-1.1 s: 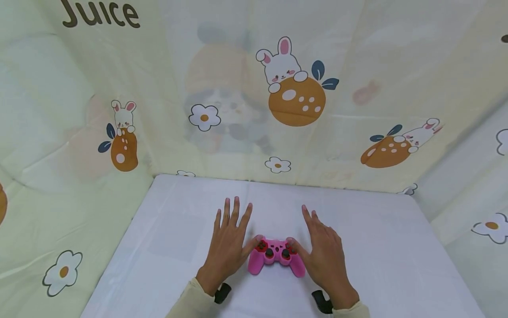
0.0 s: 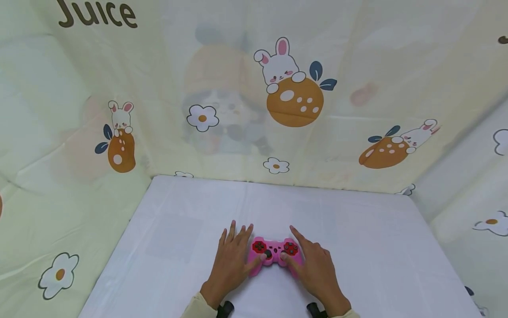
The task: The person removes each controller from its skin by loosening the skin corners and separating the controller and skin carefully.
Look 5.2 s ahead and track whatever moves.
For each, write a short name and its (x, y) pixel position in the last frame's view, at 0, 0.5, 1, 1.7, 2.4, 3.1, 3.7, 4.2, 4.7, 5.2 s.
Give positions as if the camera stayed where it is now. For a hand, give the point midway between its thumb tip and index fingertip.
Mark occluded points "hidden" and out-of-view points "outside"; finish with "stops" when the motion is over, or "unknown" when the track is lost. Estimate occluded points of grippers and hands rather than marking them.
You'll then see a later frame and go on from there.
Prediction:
right hand: (292, 238) (291, 244) (293, 247) (296, 249) (297, 247) (299, 246) (299, 248) (296, 245) stops

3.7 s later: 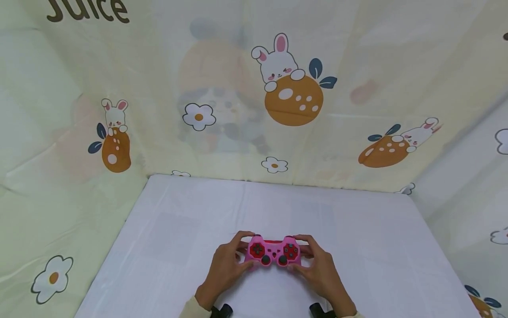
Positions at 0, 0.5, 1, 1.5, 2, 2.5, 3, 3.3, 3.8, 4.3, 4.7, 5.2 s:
left hand: (264, 245) (265, 243) (267, 241) (266, 242) (266, 241) (265, 241) (263, 244) (263, 245) (262, 250) (264, 254) (271, 255) (275, 257)
right hand: (297, 248) (295, 245) (295, 243) (296, 243) (295, 242) (295, 244) (295, 248) (295, 249) (294, 253) (294, 256) (292, 257) (286, 256)

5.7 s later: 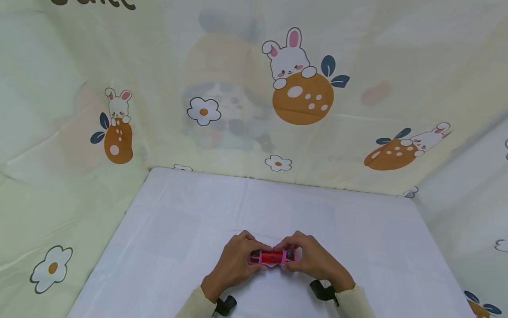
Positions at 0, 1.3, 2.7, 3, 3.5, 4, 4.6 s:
right hand: (285, 255) (292, 258) (295, 266) (298, 271) (300, 272) (287, 255) (282, 257)

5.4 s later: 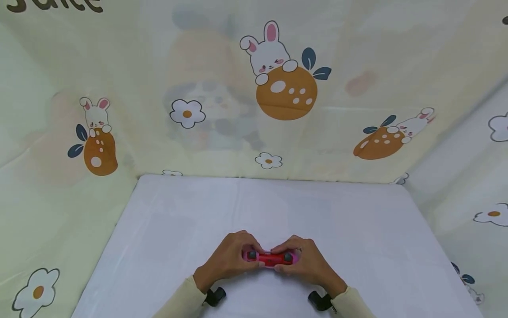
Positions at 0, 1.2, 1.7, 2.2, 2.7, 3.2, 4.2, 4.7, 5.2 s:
left hand: (271, 255) (269, 255) (263, 253) (255, 255) (265, 260) (263, 263) (264, 262) (255, 259) (251, 258)

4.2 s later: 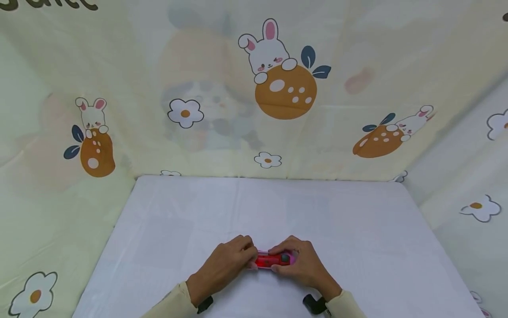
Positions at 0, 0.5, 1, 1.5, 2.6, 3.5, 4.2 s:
red game controller: (268, 260) (268, 259) (266, 258) (266, 259) (266, 250) stops
left hand: (264, 262) (256, 259) (251, 258) (256, 257) (255, 236) stops
right hand: (278, 256) (277, 255) (277, 255) (283, 258) (292, 241) (293, 242) (294, 248)

